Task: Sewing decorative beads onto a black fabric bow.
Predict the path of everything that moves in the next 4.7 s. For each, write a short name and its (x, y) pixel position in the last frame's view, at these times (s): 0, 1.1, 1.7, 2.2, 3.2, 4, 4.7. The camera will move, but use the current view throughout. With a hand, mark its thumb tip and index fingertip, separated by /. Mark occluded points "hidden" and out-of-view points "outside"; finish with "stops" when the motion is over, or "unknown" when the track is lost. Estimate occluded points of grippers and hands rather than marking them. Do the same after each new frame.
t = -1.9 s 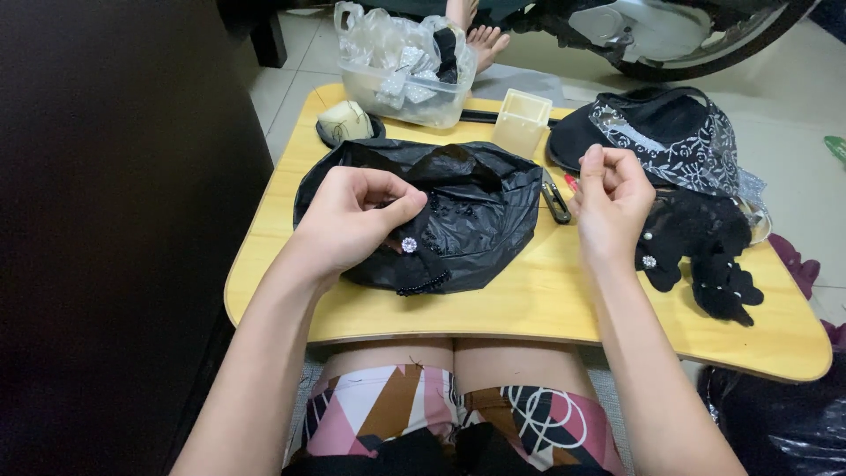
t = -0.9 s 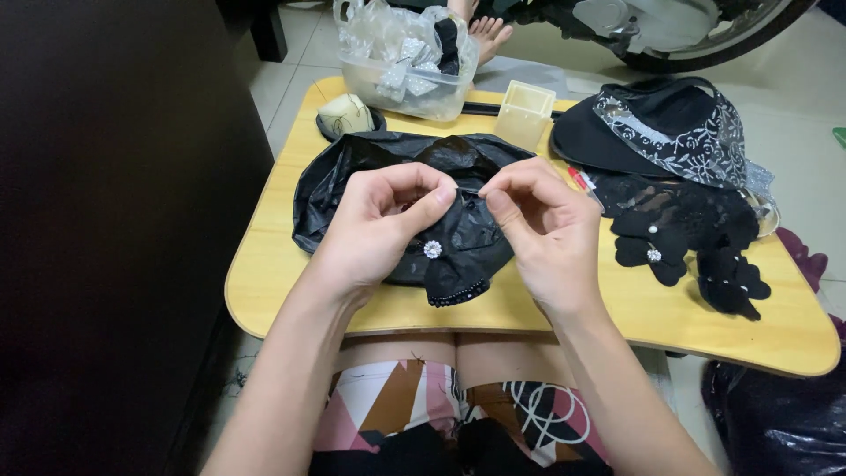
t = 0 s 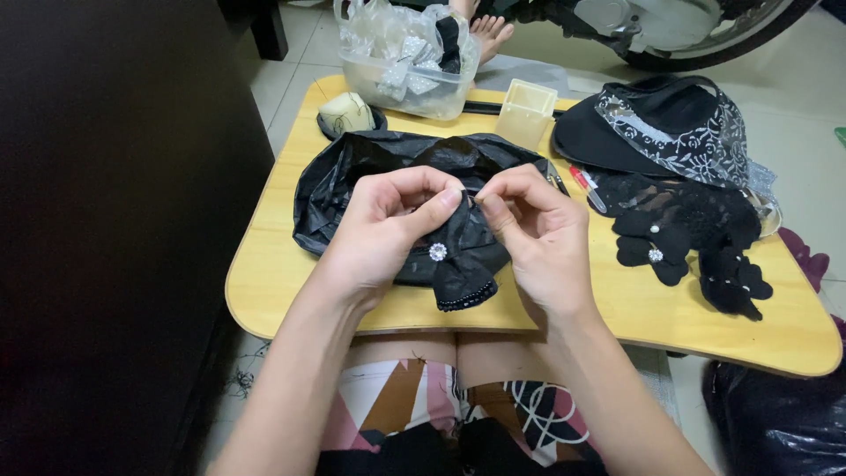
black fabric bow with rhinestone: (447, 253) (446, 254) (447, 256) (445, 255) (449, 260) (443, 264) (367, 253)
sewing needle with black thread: (471, 197) (472, 200) (472, 201) (472, 201) (474, 204) (456, 201) (600, 154)
left hand: (457, 195)/(467, 196) (460, 196)/(467, 199) (458, 199)/(466, 201) (457, 199)/(465, 201) (460, 203)/(469, 205) (449, 213)/(458, 217) (370, 211)/(381, 214)
right hand: (479, 193)/(474, 198) (479, 198)/(475, 199) (478, 199)/(474, 202) (480, 198)/(474, 201) (478, 201)/(473, 206) (450, 224)/(459, 198) (625, 141)/(604, 159)

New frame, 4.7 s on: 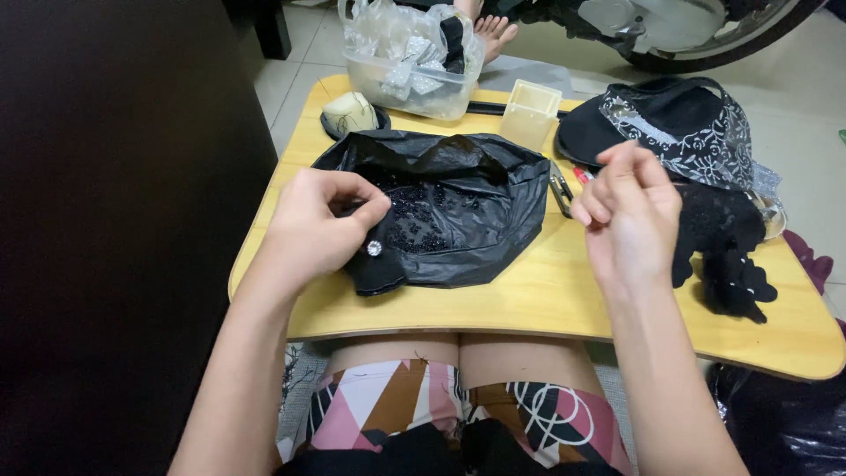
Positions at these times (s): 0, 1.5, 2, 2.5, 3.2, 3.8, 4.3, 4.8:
black fabric bow with rhinestone: (371, 251) (430, 215) (397, 193) (403, 197) (421, 209) (425, 211) (435, 212) (432, 210)
sewing needle with black thread: (605, 153) (493, 190) (534, 177) (501, 193) (452, 217) (466, 233) (472, 227) (471, 226)
left hand: (374, 210)/(385, 212) (434, 197)/(426, 168) (386, 170)/(384, 156) (398, 174)/(393, 163) (415, 190)/(415, 182) (422, 194)/(411, 171) (443, 194)/(419, 159) (433, 195)/(411, 162)
right hand: (630, 139)/(609, 157) (502, 188)/(496, 189) (540, 177)/(533, 174) (473, 234)/(482, 193) (469, 222)/(458, 216) (465, 242)/(452, 240) (470, 243)/(459, 240) (470, 235)/(459, 236)

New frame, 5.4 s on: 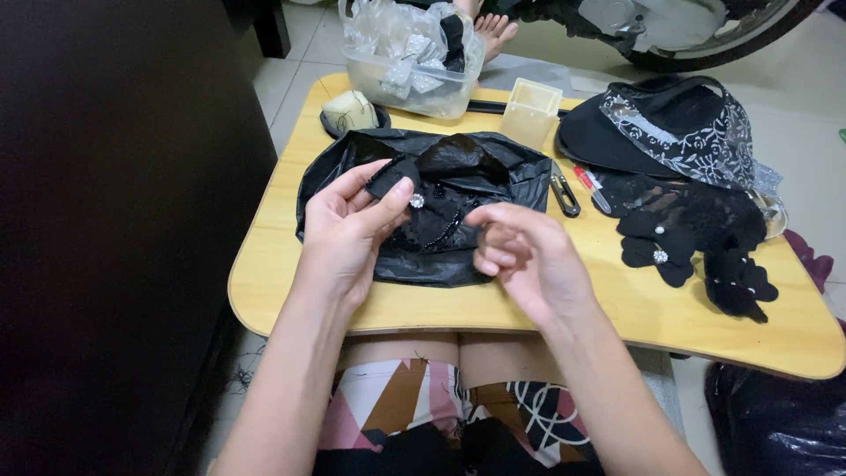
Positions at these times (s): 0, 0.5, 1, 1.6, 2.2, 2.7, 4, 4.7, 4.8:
black fabric bow with rhinestone: (415, 204) (387, 216) (344, 216) (319, 247) stops
sewing needle with black thread: (469, 222) (542, 185) (497, 219) (461, 228) (438, 214) (439, 231) (435, 235) (429, 228) (438, 227)
left hand: (410, 188)/(397, 165) (391, 195)/(377, 165) (353, 184)/(343, 167) (409, 214)/(414, 208) (395, 231)/(411, 215) stops
right hand: (493, 209)/(466, 209) (546, 179)/(526, 193) (501, 216)/(492, 217) (471, 237)/(465, 240) (458, 228)/(447, 229) (458, 241)/(447, 241) (456, 243)/(446, 241) (453, 237)/(432, 233) (457, 235)/(445, 234)

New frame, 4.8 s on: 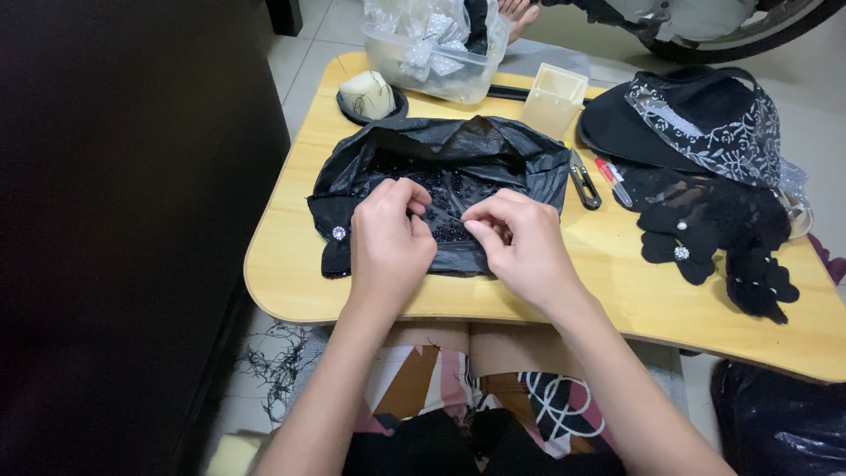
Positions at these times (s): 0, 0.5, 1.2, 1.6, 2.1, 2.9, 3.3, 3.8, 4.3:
sewing needle with black thread: (455, 217) (457, 222) (464, 229) (462, 230) (461, 228) (467, 222) stops
right hand: (474, 226)/(462, 225) (476, 230)/(466, 229) (484, 236)/(473, 235) (482, 235)/(470, 234) (481, 235)/(470, 234) (484, 226)/(475, 225) (488, 236)/(477, 237) (488, 238)/(476, 237) (486, 233)/(476, 228)

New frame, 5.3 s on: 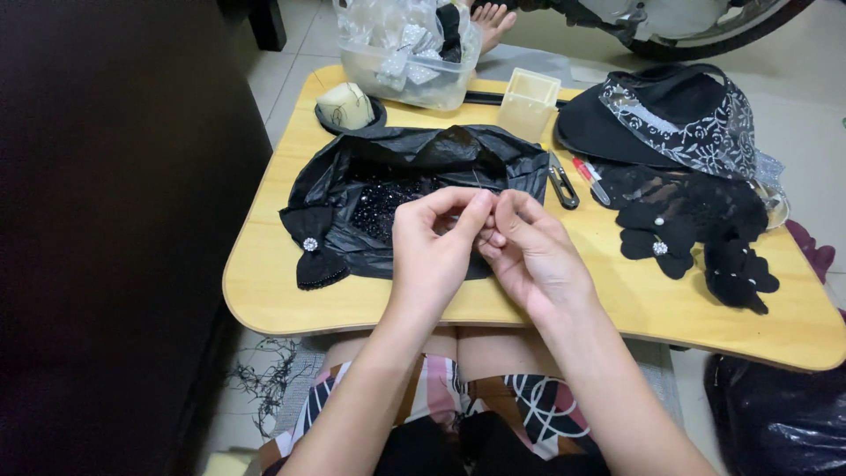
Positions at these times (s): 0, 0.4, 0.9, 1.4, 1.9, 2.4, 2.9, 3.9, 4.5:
black fabric bow with rhinestone: (313, 245) (313, 245) (366, 253) (417, 261) (467, 269) (453, 220) (438, 171) (479, 180) (485, 183)
sewing needle with black thread: (481, 182) (537, 166) (585, 153) (454, 196) hidden hidden hidden hidden (508, 224)
left hand: (487, 202)/(500, 201) (444, 220)/(443, 233) (387, 187)/(393, 205) (443, 198)/(446, 219) (430, 176)/(441, 190) (440, 182)/(459, 213) (449, 187)/(460, 194) (488, 238)/(485, 223) (477, 242)/(475, 235)
right hand: (501, 197)/(497, 199) (557, 163)/(536, 167) (593, 143)/(578, 159) (460, 207)/(444, 198) (466, 231)/(461, 220) (473, 228)/(455, 214) (487, 208)/(482, 193) (498, 196)/(493, 199) (490, 230)/(496, 222)

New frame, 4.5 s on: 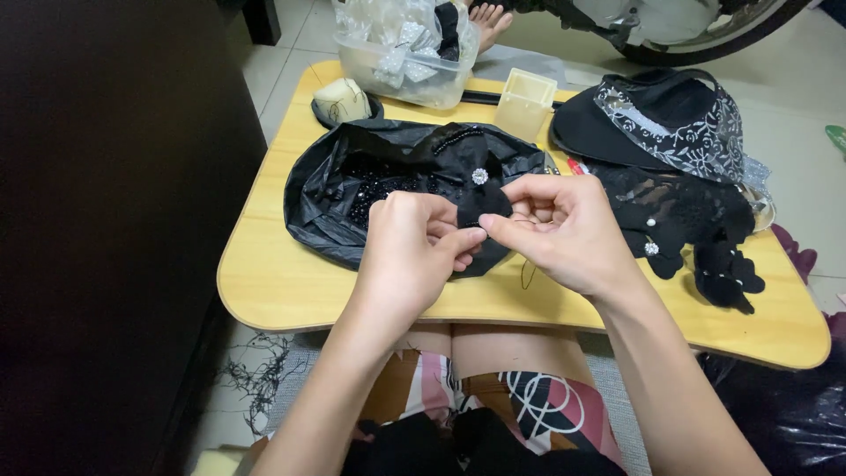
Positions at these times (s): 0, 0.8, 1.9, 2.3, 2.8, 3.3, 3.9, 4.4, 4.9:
black fabric bow with rhinestone: (480, 177) (480, 176) (480, 172) (466, 169) (305, 137) (336, 137) (395, 137) (405, 141) (409, 142)
sewing needle with black thread: (502, 218) (503, 218) (500, 214) (481, 214) (514, 188) (555, 154) (436, 188) (434, 197) (435, 199)
left hand: (472, 236)/(469, 229) (468, 229)/(468, 228) (469, 225)/(474, 227) (456, 219)/(459, 221) (308, 189)/(309, 186) (347, 187)/(351, 182) (415, 198)/(420, 184) (422, 203)/(425, 195) (422, 202)/(426, 198)
right hand: (484, 224)/(491, 216) (488, 223)/(492, 208) (485, 223)/(497, 196) (488, 214)/(492, 190) (526, 193)/(520, 192) (597, 131)/(585, 146) (451, 217)/(424, 221) (447, 220)/(427, 232) (446, 216)/(426, 233)

